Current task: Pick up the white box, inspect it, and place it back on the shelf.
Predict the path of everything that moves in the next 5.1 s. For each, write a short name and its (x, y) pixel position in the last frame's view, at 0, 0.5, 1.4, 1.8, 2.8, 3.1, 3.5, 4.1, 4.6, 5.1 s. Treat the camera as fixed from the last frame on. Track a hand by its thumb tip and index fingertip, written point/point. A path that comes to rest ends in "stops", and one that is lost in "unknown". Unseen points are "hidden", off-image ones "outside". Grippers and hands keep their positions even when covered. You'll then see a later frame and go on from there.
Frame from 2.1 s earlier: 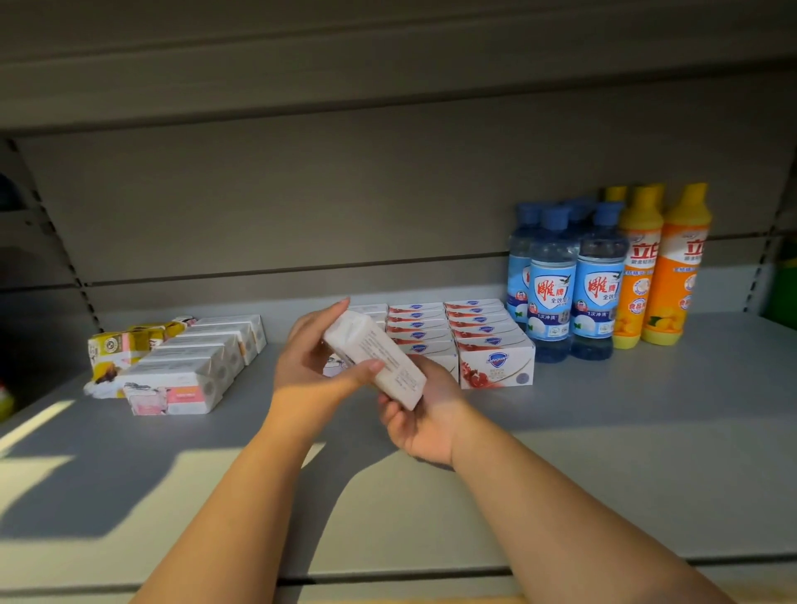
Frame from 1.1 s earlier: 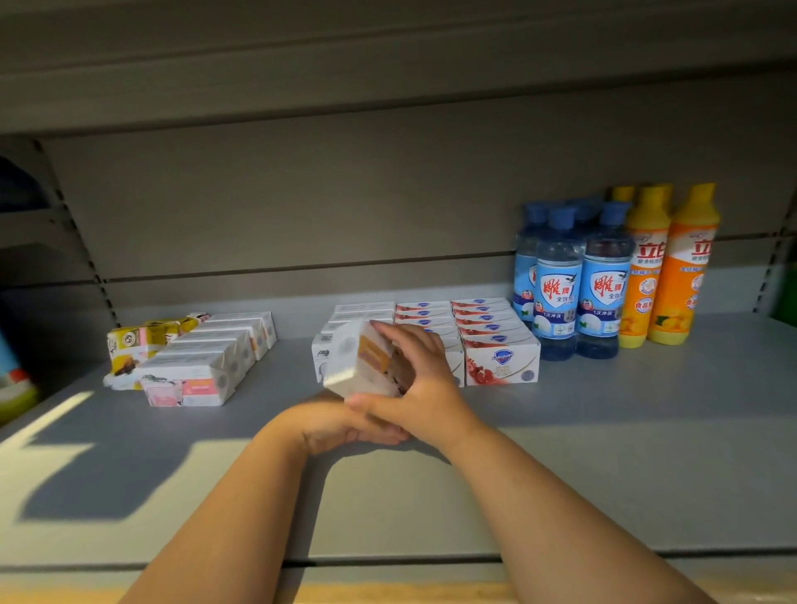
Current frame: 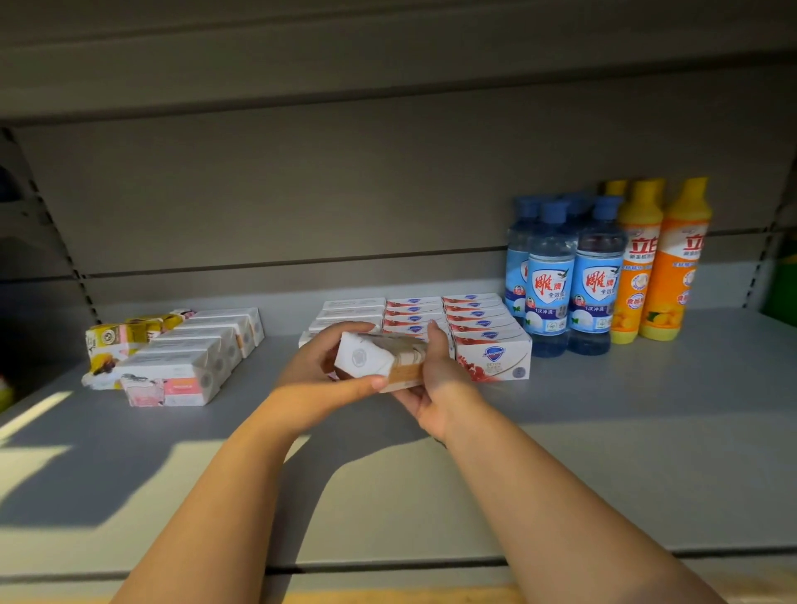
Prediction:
white soap box with tan label: (381, 360) (374, 333) (346, 388) (293, 413) (294, 372) (295, 371) (306, 375) stops
white soap box with pink label: (166, 382) (166, 382) (166, 382) (166, 382) (166, 382) (166, 382) (165, 379) (163, 394) (295, 340) (307, 343)
left hand: (382, 383)/(373, 327) (375, 388)/(354, 313) (329, 402)/(326, 362) (289, 429)/(276, 378) (255, 412)/(264, 407) (255, 411)/(266, 406) (182, 385)/(176, 366) (188, 391)/(184, 367) (273, 313)/(275, 325) (292, 336)/(282, 298)
right hand: (418, 324)/(390, 347) (373, 360)/(386, 311) (350, 401)/(359, 338) (328, 417)/(314, 359) (329, 382)/(312, 338) (331, 382)/(313, 335) (299, 400)/(282, 355) (297, 409)/(291, 409) (310, 359)/(313, 347) (344, 358)/(320, 329)

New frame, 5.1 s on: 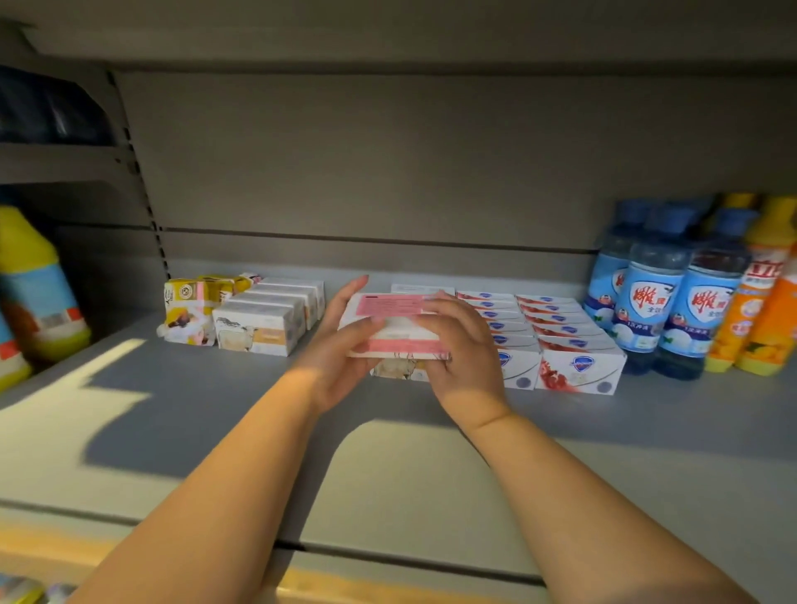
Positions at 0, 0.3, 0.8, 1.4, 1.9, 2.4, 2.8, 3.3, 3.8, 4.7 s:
white soap box with pink label: (396, 326) (396, 329) (417, 337) (389, 340) (414, 316) (426, 306) (405, 321) (412, 333) (390, 334) (402, 318)
left hand: (388, 317)/(377, 276) (382, 314)/(374, 273) (416, 356)/(398, 300) (374, 331)/(407, 353) (404, 341)/(384, 285) (401, 323)/(389, 288) (389, 339)/(401, 353) (359, 296)/(397, 333) (359, 330)/(376, 350) (353, 332)/(353, 263)
right hand: (432, 347)/(413, 314) (411, 350)/(414, 311) (436, 335)/(421, 344) (373, 371)/(420, 281) (400, 358)/(448, 299) (420, 338)/(471, 276) (374, 352)/(418, 290) (415, 314)/(407, 339) (412, 307)/(403, 323) (404, 343)/(412, 300)

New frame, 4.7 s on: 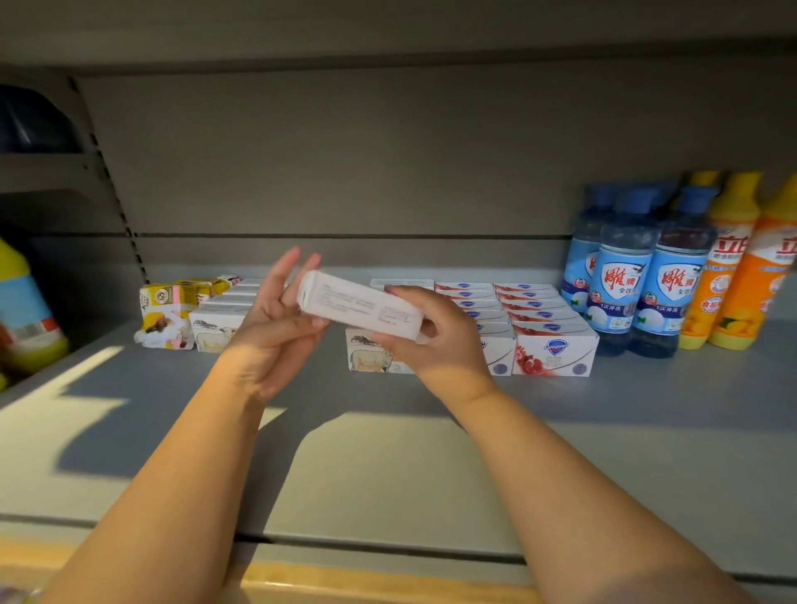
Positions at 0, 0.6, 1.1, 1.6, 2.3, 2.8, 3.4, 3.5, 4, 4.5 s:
white soap box with pink label: (361, 308) (350, 315) (306, 392) (266, 358) (318, 299) (333, 293) stops
white soap box with tan label: (224, 329) (224, 329) (224, 329) (224, 329) (224, 329) (224, 329) (262, 346) (278, 362) (329, 359) (380, 329)
left hand: (322, 326)/(318, 258) (353, 343)/(352, 295) (291, 408)/(302, 377) (234, 383)/(229, 383) (227, 364)/(222, 366) (225, 365)/(220, 365) (225, 364)/(217, 370) (225, 366)/(218, 370) (273, 362)/(299, 343) (383, 357)/(363, 287)
right hand: (374, 335)/(380, 291) (356, 346)/(369, 315) (312, 390)/(321, 366) (289, 354)/(256, 315) (338, 301)/(335, 294) (280, 291)/(277, 270) (273, 361)/(283, 322) (292, 376)/(302, 335) (340, 356)/(353, 349) (418, 301)/(416, 291)

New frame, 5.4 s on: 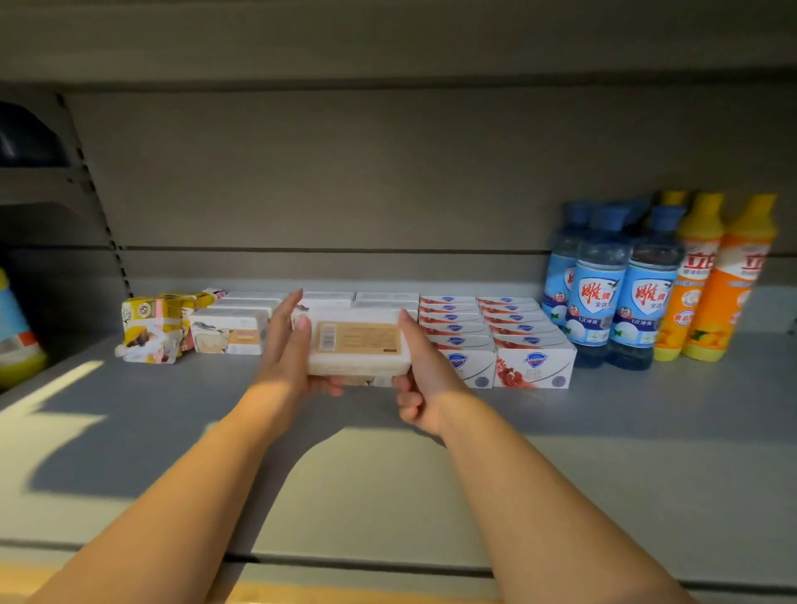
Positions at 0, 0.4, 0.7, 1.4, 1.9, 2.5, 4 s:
white soap box with tan label: (356, 342) (357, 354) (321, 326) (365, 352) (335, 324) (341, 347) (306, 379)
left hand: (308, 316)/(313, 294) (358, 386)/(335, 322) (297, 307)/(305, 309) (365, 377)/(371, 419) (304, 310)/(318, 309) (320, 343)/(322, 297) (307, 398)/(305, 359)
right hand: (399, 313)/(379, 360) (385, 331)/(372, 390) (365, 312)/(354, 340) (347, 326)/(378, 306) (342, 345)/(351, 313) (345, 375)/(359, 323) (330, 397)/(337, 333)

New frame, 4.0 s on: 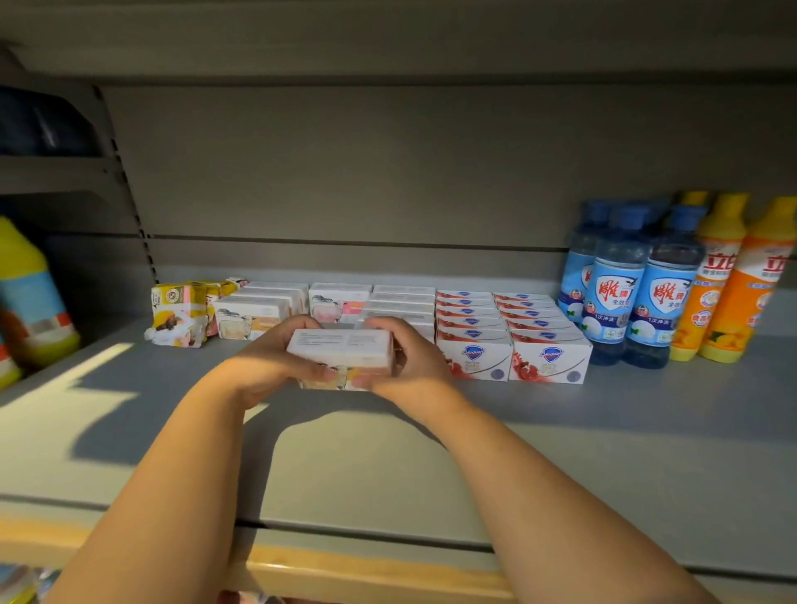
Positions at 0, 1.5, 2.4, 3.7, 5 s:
white soap box with tan label: (341, 357) (337, 309) (331, 303) stops
white soap box with tan label: (250, 319) (250, 319) (239, 326) (372, 317) (392, 313)
left hand: (330, 381)/(328, 345) (341, 325)/(340, 288) (257, 338)/(262, 307) (361, 290)/(366, 280) (373, 287)/(358, 291)
right hand: (351, 382)/(361, 320) (354, 399)/(340, 387) (353, 400)/(343, 386) (404, 341)/(407, 305) (434, 285)/(389, 326)

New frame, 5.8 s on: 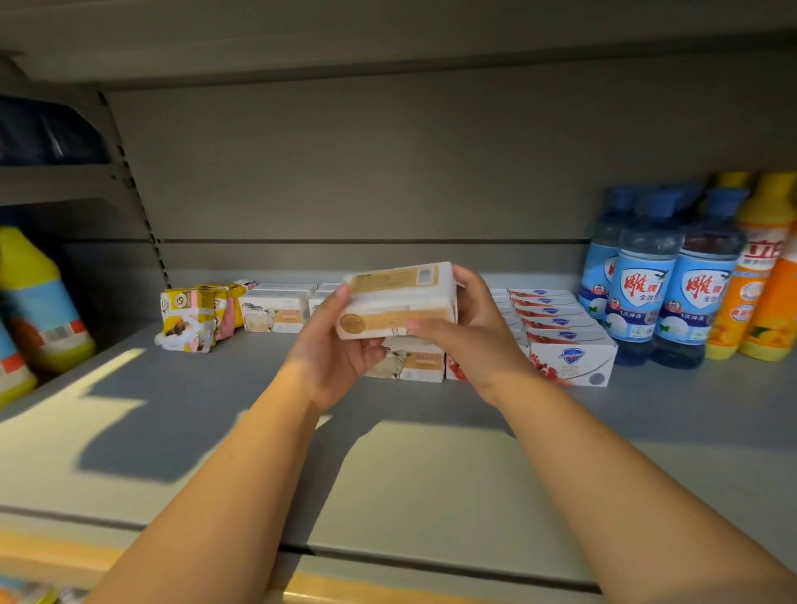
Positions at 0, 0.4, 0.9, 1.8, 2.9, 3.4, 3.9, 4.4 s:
white soap box with tan label: (397, 301) (431, 353) (383, 297) (399, 327) (406, 326) (389, 346) (337, 381) (316, 343)
left hand: (361, 277)/(387, 284) (467, 399)/(441, 309) (341, 274)/(363, 268) (394, 321)/(412, 373) (389, 292)/(399, 302) (375, 315)/(383, 320) (328, 397)/(331, 362) (309, 344)/(310, 317)
right hand: (402, 333)/(430, 268) (393, 348)/(404, 326) (394, 336)/(442, 261) (389, 317)/(450, 274) (389, 364)/(416, 315) (406, 325)/(399, 337) (363, 408)/(361, 373) (369, 408)/(360, 390)

